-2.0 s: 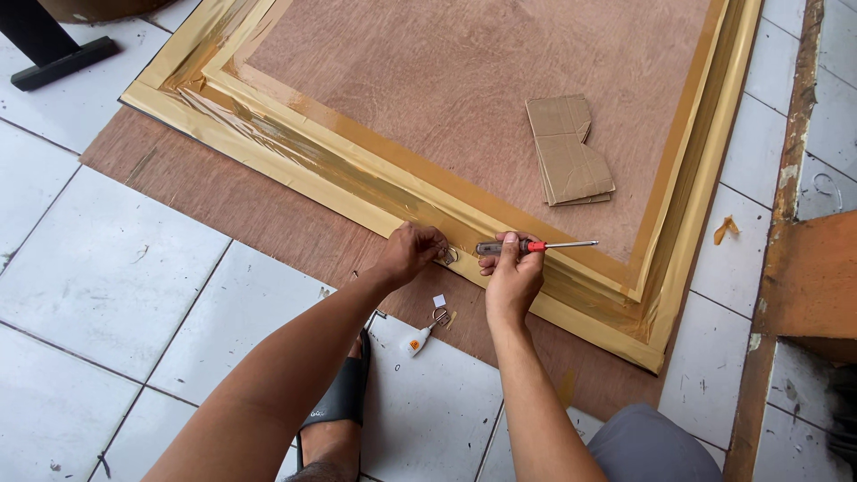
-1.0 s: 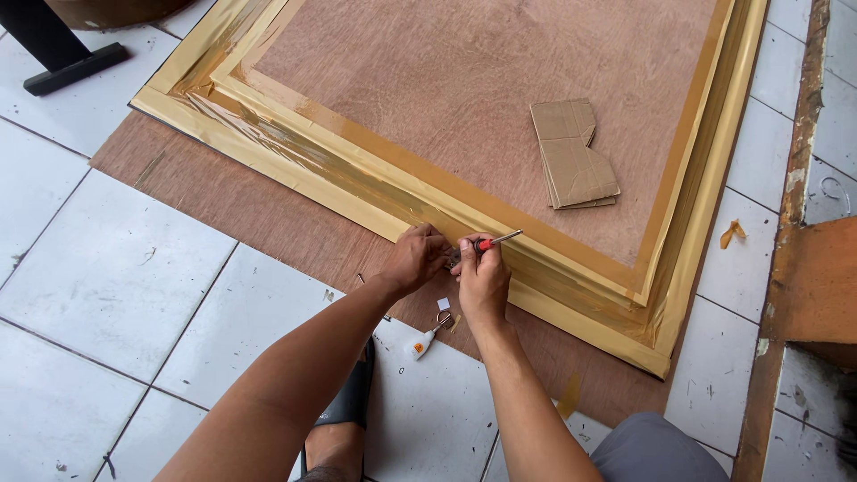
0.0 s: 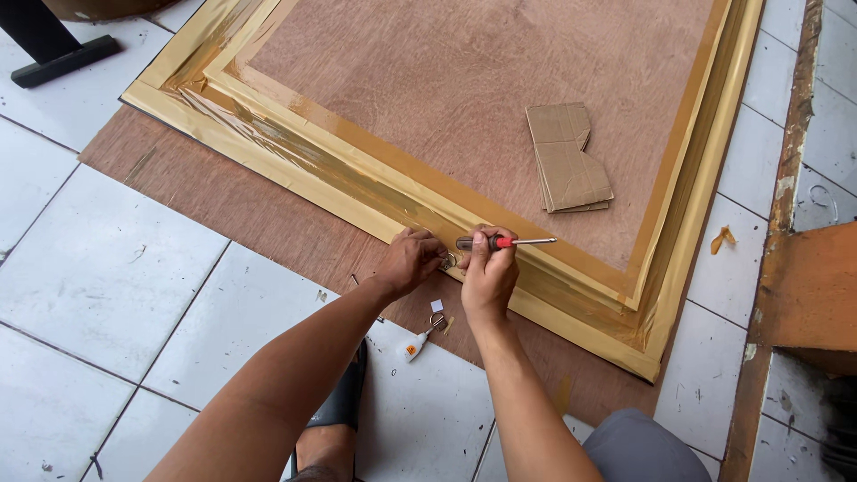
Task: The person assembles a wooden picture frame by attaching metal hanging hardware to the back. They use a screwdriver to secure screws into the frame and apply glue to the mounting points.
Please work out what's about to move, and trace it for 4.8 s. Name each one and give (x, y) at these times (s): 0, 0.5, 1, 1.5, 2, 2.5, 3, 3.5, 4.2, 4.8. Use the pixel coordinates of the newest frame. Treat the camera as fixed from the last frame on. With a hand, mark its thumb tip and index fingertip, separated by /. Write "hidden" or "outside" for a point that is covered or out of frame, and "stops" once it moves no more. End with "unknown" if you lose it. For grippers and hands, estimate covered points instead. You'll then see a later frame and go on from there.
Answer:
dark screwdriver handle: (474, 242) (483, 249) (467, 247) (456, 256) (465, 244) (453, 246) (455, 259) (473, 242) (455, 257) (452, 256)
screwdriver shaft with red collar: (506, 242) (500, 234) (505, 238) (485, 243) (510, 241) (488, 228) (489, 248) (526, 241) (496, 247) (494, 248)
right hand: (482, 235)/(483, 234) (477, 237)/(487, 215) (489, 212)/(479, 251) (466, 222)/(458, 253) (490, 215)/(480, 247) (465, 211)/(463, 242) (470, 229)/(463, 258) (505, 216)/(495, 247) (477, 229)/(467, 257) (476, 231)/(469, 258)

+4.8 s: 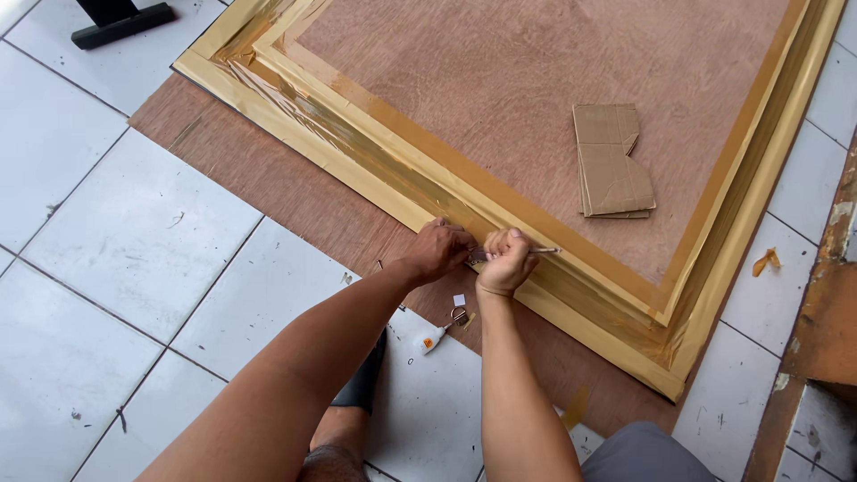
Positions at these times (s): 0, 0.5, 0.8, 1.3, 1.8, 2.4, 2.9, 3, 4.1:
dark screwdriver handle: (487, 254) (512, 249) (519, 253) (564, 260) (539, 250) (531, 251) (517, 230) (539, 228) (531, 273)
screwdriver shaft with red collar: (532, 250) (571, 257) (570, 214) (537, 261) (511, 252) (471, 257) (434, 234) (433, 231) (504, 267)
left hand: (469, 256)/(465, 254) (476, 260)/(473, 257) (473, 260)/(473, 255) (420, 269)/(447, 249) (437, 280)/(473, 261) (440, 279)/(463, 263) (420, 241)/(422, 226) (421, 247)/(437, 236) (504, 269)/(503, 272)
right hand: (515, 231)/(504, 257) (550, 231)/(536, 259) (546, 201)/(544, 227) (547, 267)/(543, 254) (541, 257)/(522, 250) (534, 261)/(516, 253) (514, 245)/(503, 223) (536, 246)/(525, 220) (523, 261)/(526, 263)

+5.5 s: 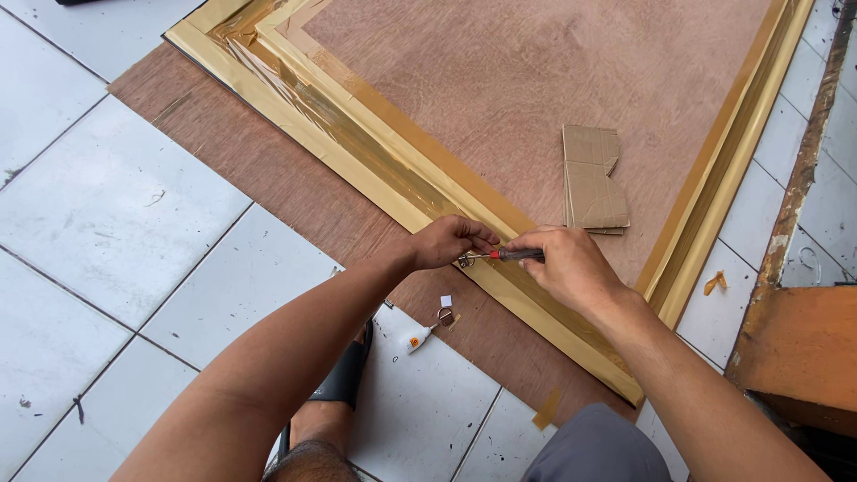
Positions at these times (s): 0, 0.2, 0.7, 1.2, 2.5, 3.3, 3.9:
left hand: (463, 247)/(498, 244) (458, 245)/(493, 238) (402, 277)/(436, 244) (421, 280)/(456, 266) (411, 286)/(444, 255) (407, 301)/(441, 250) (417, 309)/(457, 262)
right hand: (523, 264)/(510, 250) (516, 266)/(501, 256) (533, 269)/(506, 260) (547, 272)/(517, 265) (513, 261)/(521, 224) (514, 246)/(506, 238) (513, 238)/(509, 238)

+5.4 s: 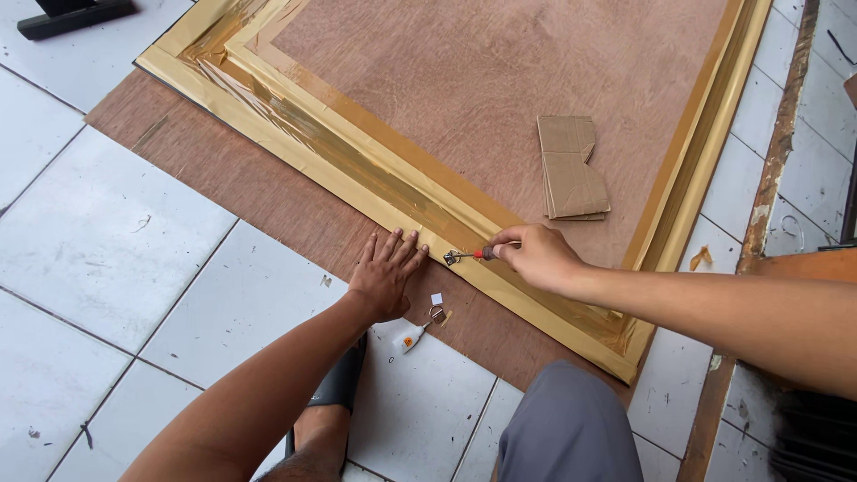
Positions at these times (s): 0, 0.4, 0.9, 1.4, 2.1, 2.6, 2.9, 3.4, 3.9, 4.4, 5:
left hand: (401, 305)/(427, 248) (402, 305)/(429, 248) (402, 306)/(429, 248) (403, 303)/(430, 247) (404, 304)/(431, 248) (400, 300)/(429, 247) (401, 298)/(430, 248) (402, 293)/(430, 249) (405, 295)/(430, 250) (406, 308)/(435, 250) (409, 306)/(443, 255)
right hand: (499, 252)/(492, 247) (506, 261)/(478, 266) (506, 258)/(477, 264) (516, 262)/(489, 263) (486, 252)/(472, 250) (487, 257)/(475, 252) (495, 255)/(482, 244) (492, 254)/(479, 244) (500, 262)/(492, 235) (489, 237)/(487, 244) (488, 242)/(482, 236)

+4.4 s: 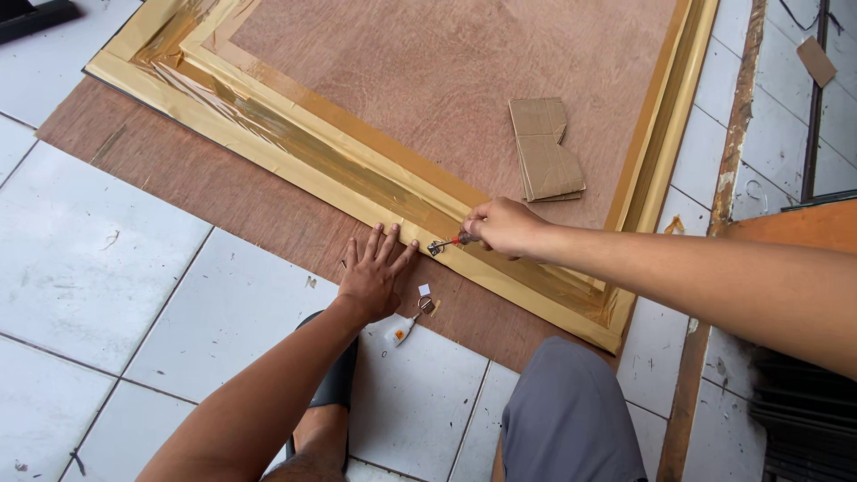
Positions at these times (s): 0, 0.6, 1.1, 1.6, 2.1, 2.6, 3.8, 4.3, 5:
right hand: (469, 228)/(467, 236) (468, 233)/(461, 228) (479, 234)/(471, 225) (469, 234)/(460, 227) (472, 246)/(456, 246) (486, 249)/(468, 248) (470, 236)/(462, 230) (473, 246)/(459, 243) (473, 242)/(471, 238)

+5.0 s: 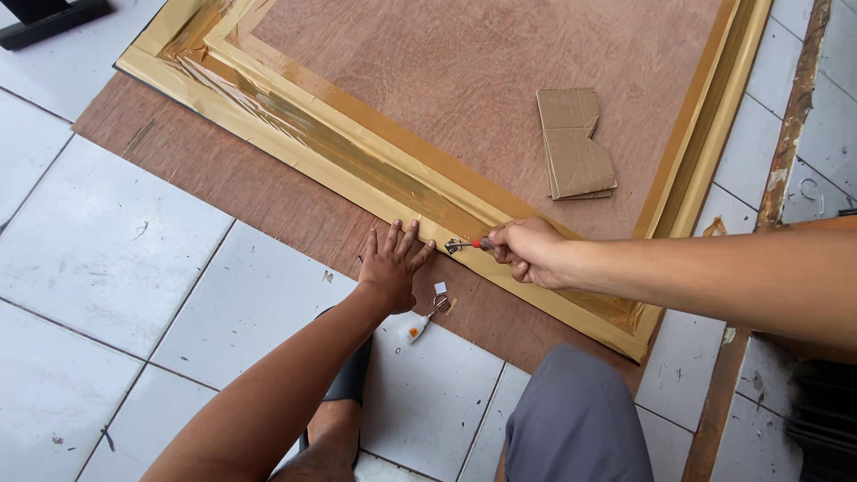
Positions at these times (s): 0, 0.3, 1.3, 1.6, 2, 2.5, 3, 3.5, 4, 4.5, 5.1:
right hand: (493, 247)/(492, 242) (508, 252)/(486, 261) (498, 242)/(494, 232) (496, 225)/(492, 216) (505, 246)/(485, 250) (507, 258)/(485, 260) (516, 251)/(488, 254) (510, 258)/(489, 261) (516, 240)/(490, 247) (499, 267)/(484, 237) (514, 248)/(489, 244)

